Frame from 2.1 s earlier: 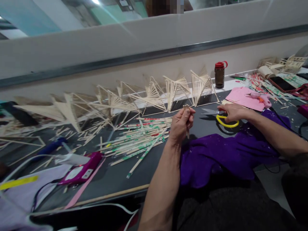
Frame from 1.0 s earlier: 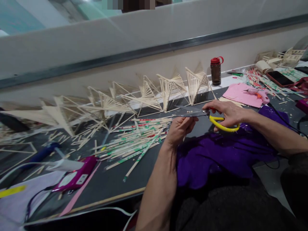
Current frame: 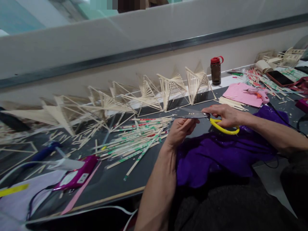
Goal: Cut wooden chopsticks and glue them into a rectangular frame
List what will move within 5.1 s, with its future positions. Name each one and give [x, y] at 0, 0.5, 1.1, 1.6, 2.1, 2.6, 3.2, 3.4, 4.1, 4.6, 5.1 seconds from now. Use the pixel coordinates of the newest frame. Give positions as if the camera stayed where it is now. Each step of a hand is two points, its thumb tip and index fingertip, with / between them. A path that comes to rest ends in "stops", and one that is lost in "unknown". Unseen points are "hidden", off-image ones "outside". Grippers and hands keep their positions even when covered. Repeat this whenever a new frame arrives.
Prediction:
scissors with yellow and red handles: [210, 117] [209, 117] [210, 118] [210, 118] [211, 117] [211, 116] [210, 110] [217, 104] [249, 106] [251, 107] [253, 107]
small bunch of bare wooden chopsticks: [188, 126] [188, 125] [190, 126] [191, 125] [190, 125] [187, 125] [186, 123] [186, 123] [186, 123] [177, 121] [185, 113]
left hand: [195, 118]/[198, 125] [196, 118]/[198, 124] [197, 119]/[201, 125] [198, 120]/[201, 126] [197, 119]/[200, 125] [193, 117]/[196, 123] [192, 114]/[195, 117] [193, 114]/[195, 117] [194, 113]/[196, 116] [173, 105]/[177, 108] [178, 101]/[181, 100]
right hand: [215, 123]/[200, 115] [213, 125]/[201, 114] [210, 133]/[200, 116] [209, 132]/[200, 117] [213, 123]/[202, 119] [211, 127]/[204, 114] [207, 122]/[205, 108] [217, 114]/[215, 100] [251, 109]/[254, 102] [252, 110]/[256, 104] [192, 123]/[192, 125]

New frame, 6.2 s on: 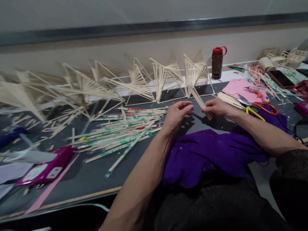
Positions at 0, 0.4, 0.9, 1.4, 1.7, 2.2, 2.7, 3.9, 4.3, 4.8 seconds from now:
small bunch of bare wooden chopsticks: [200, 102] [191, 111] [186, 110] [188, 112] [188, 113] [187, 112] [186, 109] [194, 108] [196, 108] [194, 110]
left hand: [196, 106]/[193, 105] [193, 107]/[194, 108] [188, 105]/[190, 108] [187, 107]/[191, 109] [188, 108]/[192, 110] [186, 106]/[191, 108] [187, 103]/[188, 106] [197, 102]/[197, 106] stops
right hand: [202, 112]/[207, 113] [197, 120]/[202, 124] [196, 101]/[194, 103] [196, 102]/[197, 104] [197, 103]/[198, 105] [192, 107]/[193, 108] [209, 105]/[209, 107] [202, 106]/[201, 110] [200, 115]/[202, 115] [203, 111]/[205, 112]

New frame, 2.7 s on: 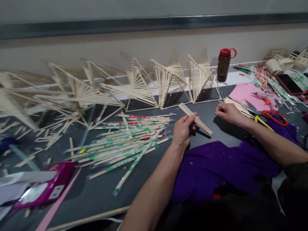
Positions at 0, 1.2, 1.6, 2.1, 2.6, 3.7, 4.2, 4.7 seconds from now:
small bunch of bare wooden chopsticks: [195, 119] [203, 117] [205, 117] [203, 119] [204, 118] [206, 117] [204, 119] [193, 105]
single bare wooden chopstick: hidden hidden hidden hidden hidden hidden [208, 116] [216, 116]
left hand: [198, 114]/[197, 115] [207, 113]/[205, 115] [208, 114]/[207, 115] [206, 114]/[204, 112] [207, 114]/[205, 116] [207, 113]/[206, 114] [208, 113]/[205, 116] [193, 108]/[196, 106]
right hand: [217, 113]/[218, 115] [211, 116]/[209, 118] [209, 124]/[211, 125] [212, 120]/[214, 121] [211, 124]/[213, 125] [210, 125]/[213, 128] [209, 125]/[213, 126] [218, 120]/[216, 118]

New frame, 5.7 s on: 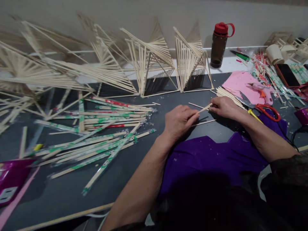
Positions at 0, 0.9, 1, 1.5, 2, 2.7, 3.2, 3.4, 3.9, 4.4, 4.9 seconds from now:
small bunch of bare wooden chopsticks: [196, 115] [189, 113] [189, 113] [190, 113] [192, 113] [193, 112] [188, 111] [194, 119] [189, 112] [184, 118] [187, 115]
single bare wooden chopstick: [206, 108] [206, 108] [206, 108] [206, 108] [206, 108] [206, 108] [206, 109] [205, 109] [207, 107] [208, 111] [200, 105]
left hand: [199, 114]/[198, 114] [194, 110]/[194, 111] [194, 110]/[193, 111] [195, 111]/[195, 112] [196, 112]/[195, 112] [196, 111]/[196, 112] [191, 109]/[190, 111] [197, 119]/[196, 120] [193, 111]/[193, 113] [186, 111]/[185, 105] [191, 108]/[189, 106]
right hand: [211, 109]/[209, 108] [243, 132]/[244, 134] [243, 129]/[242, 131] [257, 108]/[259, 112] [255, 90]/[257, 96] [246, 60]/[244, 64] [211, 110]/[210, 108] [211, 109]/[210, 110] [211, 108]/[209, 109] [208, 113]/[204, 109] [203, 109]/[198, 106]

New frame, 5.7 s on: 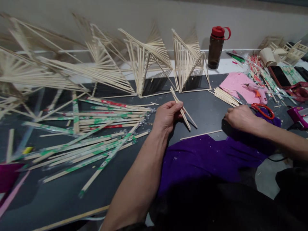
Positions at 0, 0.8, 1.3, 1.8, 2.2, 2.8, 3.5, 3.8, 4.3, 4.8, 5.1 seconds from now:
small bunch of bare wooden chopsticks: [181, 110] [182, 112] [182, 112] [182, 112] [181, 111] [181, 110] [178, 110] [180, 110] [181, 110] [166, 120] [162, 128]
single bare wooden chopstick: [187, 114] [187, 114] [187, 114] [187, 114] [187, 114] [187, 114] [187, 114] [187, 114] [192, 104] [201, 106] [201, 105]
left hand: [184, 104]/[180, 107] [186, 105]/[183, 107] [186, 105]/[182, 108] [186, 105]/[183, 107] [184, 105]/[181, 106] [185, 105]/[182, 107] [183, 103]/[179, 106] [185, 104]/[182, 107] [185, 103]/[183, 104] [172, 114]/[172, 110] [168, 123]/[168, 117]
right hand: [227, 116]/[229, 120] [218, 112]/[214, 111] [211, 110]/[210, 110] [236, 129]/[237, 130] [226, 119]/[223, 119] [223, 137]/[224, 139] [211, 133]/[207, 133] [200, 119]/[199, 120] [191, 108]/[192, 108] [202, 107]/[202, 105] [197, 130]/[199, 129]

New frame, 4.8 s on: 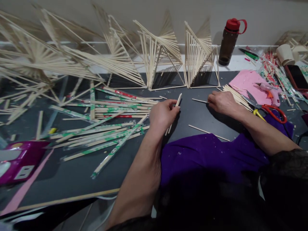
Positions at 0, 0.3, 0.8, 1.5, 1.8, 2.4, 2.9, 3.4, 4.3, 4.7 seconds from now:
small bunch of bare wooden chopsticks: [173, 114] [169, 122] [170, 128] [181, 130] stops
single bare wooden chopstick: [209, 133] [208, 133] [212, 104] [206, 102] [223, 102] [222, 109] [220, 113] stops
single bare wooden chopstick: [209, 103] [209, 102] [209, 102] [209, 102] [203, 103] [199, 97] stops
left hand: [179, 109]/[180, 105] [175, 117]/[175, 112] [176, 123]/[175, 119] [184, 120]/[185, 116] [195, 102]/[197, 99] [192, 99]/[193, 101] stops
right hand: [210, 104]/[210, 102] [203, 128]/[204, 127] [214, 105]/[210, 104] [207, 100]/[205, 101] [216, 99]/[215, 98] [219, 105]/[218, 106] [218, 107]/[218, 108] stops

